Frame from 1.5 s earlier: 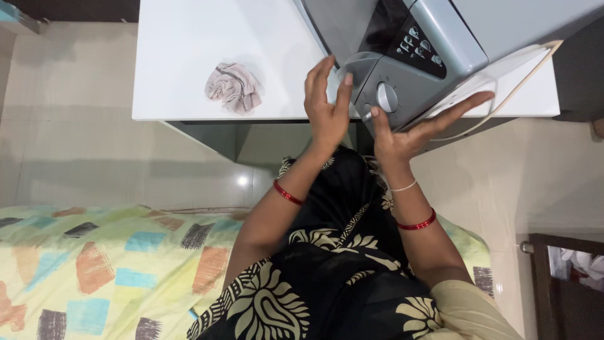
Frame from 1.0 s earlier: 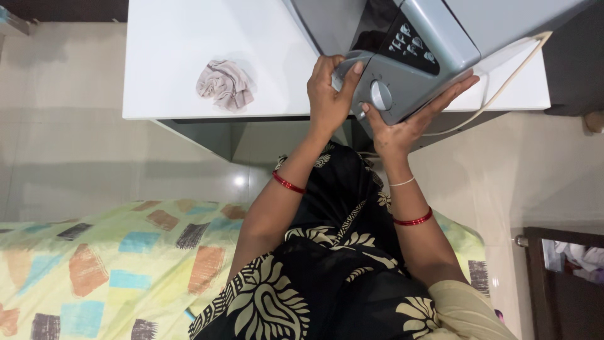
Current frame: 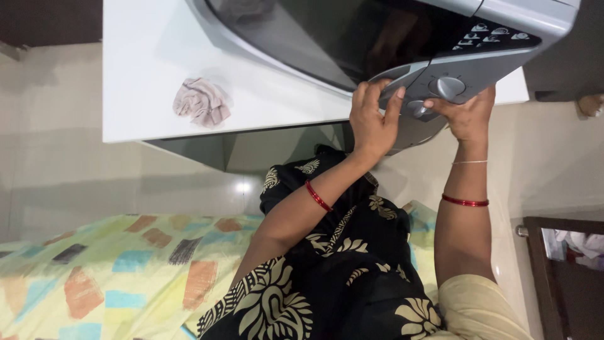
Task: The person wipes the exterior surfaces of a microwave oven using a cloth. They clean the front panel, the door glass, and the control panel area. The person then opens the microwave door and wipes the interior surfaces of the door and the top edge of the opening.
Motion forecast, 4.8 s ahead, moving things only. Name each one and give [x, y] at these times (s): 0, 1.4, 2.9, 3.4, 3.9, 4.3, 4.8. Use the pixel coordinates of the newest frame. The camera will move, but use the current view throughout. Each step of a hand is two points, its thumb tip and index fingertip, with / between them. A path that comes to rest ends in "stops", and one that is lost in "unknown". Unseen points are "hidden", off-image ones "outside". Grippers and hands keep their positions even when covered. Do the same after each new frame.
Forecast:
silver microwave oven: [392, 33] outside stops
pale pinkish-white cloth: [202, 102] [202, 102] [327, 122] [449, 97] outside outside outside
left hand: [402, 92]/[390, 84] [336, 114]/[340, 108] [312, 113]/[322, 89] [415, 91]/[411, 71] outside [571, 1]/outside [521, 11]/outside
right hand: [424, 103]/[457, 72] [317, 126]/[340, 100] [340, 120]/[345, 107] [480, 73]/[501, 81] outside outside [540, 0]/outside

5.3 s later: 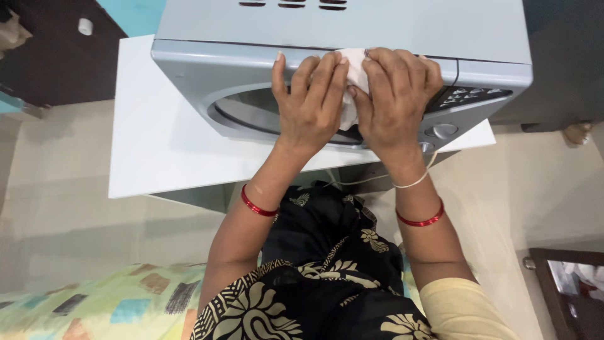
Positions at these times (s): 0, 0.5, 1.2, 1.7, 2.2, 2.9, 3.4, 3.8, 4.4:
pale pinkish-white cloth: [352, 77] [375, 68] [285, 56] [263, 57] [297, 65] [211, 55] [174, 52] [146, 53] [196, 98]
left hand: [339, 79]/[340, 59] [370, 88]/[380, 59] [282, 64]/[282, 50] [260, 66]/[259, 49] [300, 69]/[297, 48] [215, 63]/[207, 46] [185, 61]/[169, 43] [179, 69]/[146, 55] [210, 122]/[184, 105]
right hand: [346, 81]/[363, 63] [385, 77]/[387, 68] [282, 62]/[289, 57] [270, 67]/[267, 60] [306, 68]/[305, 59] [213, 63]/[211, 52] [180, 65]/[171, 49] [161, 69]/[149, 51] [207, 124]/[182, 106]

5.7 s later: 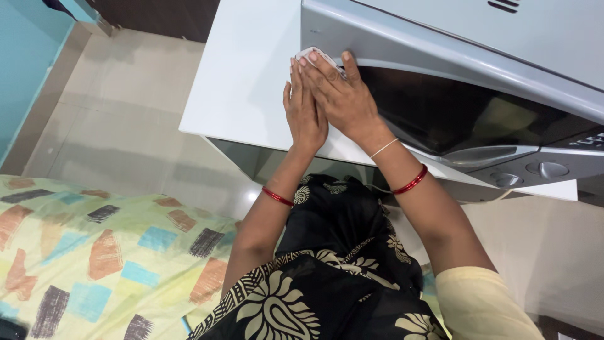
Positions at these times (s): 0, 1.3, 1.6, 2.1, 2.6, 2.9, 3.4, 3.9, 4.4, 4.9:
pale pinkish-white cloth: [316, 62] [370, 52] [327, 53] [361, 56] [442, 79] [419, 68] [324, 54] [307, 69] [325, 50] [308, 70]
left hand: [319, 92]/[304, 65] [365, 80]/[366, 49] [334, 84]/[317, 53] [372, 88]/[360, 56] [431, 107]/[449, 79] [402, 94]/[414, 64] [330, 90]/[310, 59] [328, 103]/[305, 74] [339, 82]/[320, 52] [331, 101]/[307, 72]
right hand: [316, 87]/[303, 67] [379, 75]/[373, 49] [337, 75]/[323, 53] [373, 81]/[367, 53] [443, 103]/[451, 79] [420, 94]/[423, 66] [328, 82]/[315, 58] [317, 99]/[303, 73] [340, 72]/[326, 50] [315, 95]/[303, 72]

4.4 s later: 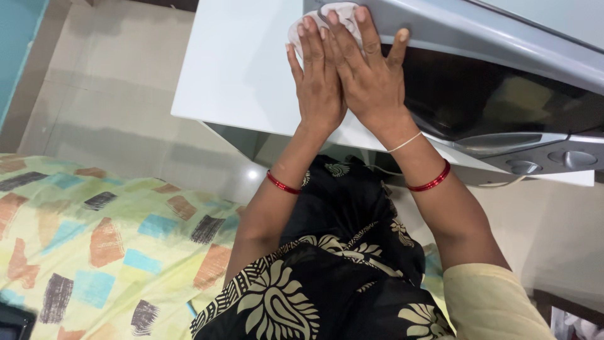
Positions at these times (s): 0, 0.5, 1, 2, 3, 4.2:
pale pinkish-white cloth: [327, 26] [308, 49] [345, 96] [308, 72] [361, 108] [331, 95]
left hand: [343, 63]/[322, 29] [334, 84]/[307, 52] [354, 129]/[340, 99] [332, 105]/[309, 76] [371, 145]/[360, 110] [349, 129]/[336, 97]
right hand: [345, 52]/[329, 27] [317, 78]/[303, 52] [357, 119]/[343, 100] [323, 91]/[305, 72] [372, 133]/[369, 120] [345, 118]/[340, 99]

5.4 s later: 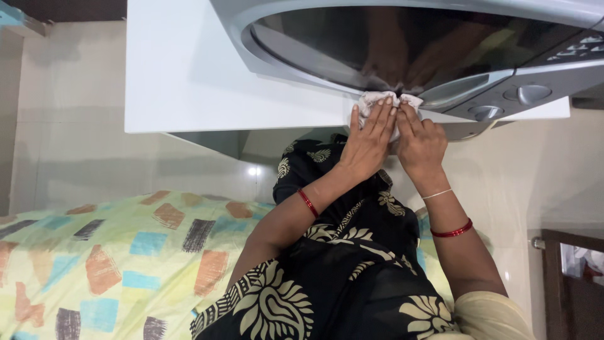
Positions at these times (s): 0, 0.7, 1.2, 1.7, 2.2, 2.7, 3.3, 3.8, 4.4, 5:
pale pinkish-white cloth: [387, 108] [288, 75] [263, 43] [284, 31] [359, 31] [438, 48] [428, 38] [343, 29] [292, 33] [291, 50]
left hand: [384, 142]/[391, 106] [310, 110]/[293, 72] [292, 74]/[269, 35] [315, 63]/[294, 25] [362, 64]/[366, 23] [437, 97]/[466, 55] [402, 75]/[416, 33] [328, 65]/[332, 25] [293, 69]/[279, 31] [308, 93]/[285, 60]
right hand: [403, 124]/[399, 111] [316, 106]/[303, 82] [302, 68]/[279, 46] [321, 54]/[301, 30] [385, 54]/[377, 26] [426, 88]/[474, 69] [413, 66]/[426, 38] [346, 55]/[343, 22] [300, 62]/[282, 31] [304, 81]/[284, 56]

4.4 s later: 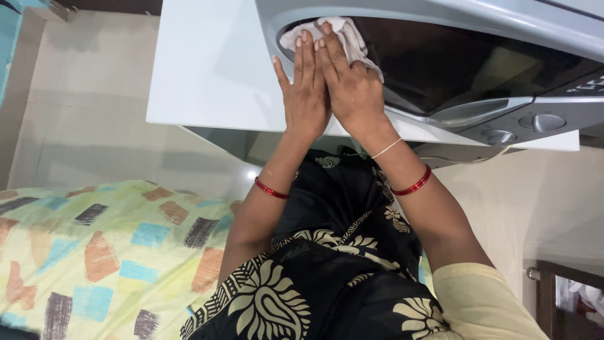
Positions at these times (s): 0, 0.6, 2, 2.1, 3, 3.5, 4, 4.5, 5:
pale pinkish-white cloth: [330, 43] [326, 60] [351, 81] [333, 73] [405, 63] [431, 87] [419, 99] [494, 78] [492, 72]
left hand: [325, 78]/[318, 40] [334, 102]/[318, 69] [351, 123]/[343, 85] [338, 113]/[327, 75] [394, 100]/[406, 62] [409, 120]/[438, 91] [397, 125]/[427, 101] [458, 111]/[493, 82] [452, 105]/[485, 77]
right hand: [335, 71]/[324, 40] [335, 89]/[320, 64] [359, 113]/[349, 83] [346, 104]/[333, 74] [405, 98]/[425, 66] [401, 127]/[445, 96] [388, 137]/[433, 108] [464, 116]/[516, 92] [458, 105]/[495, 79]

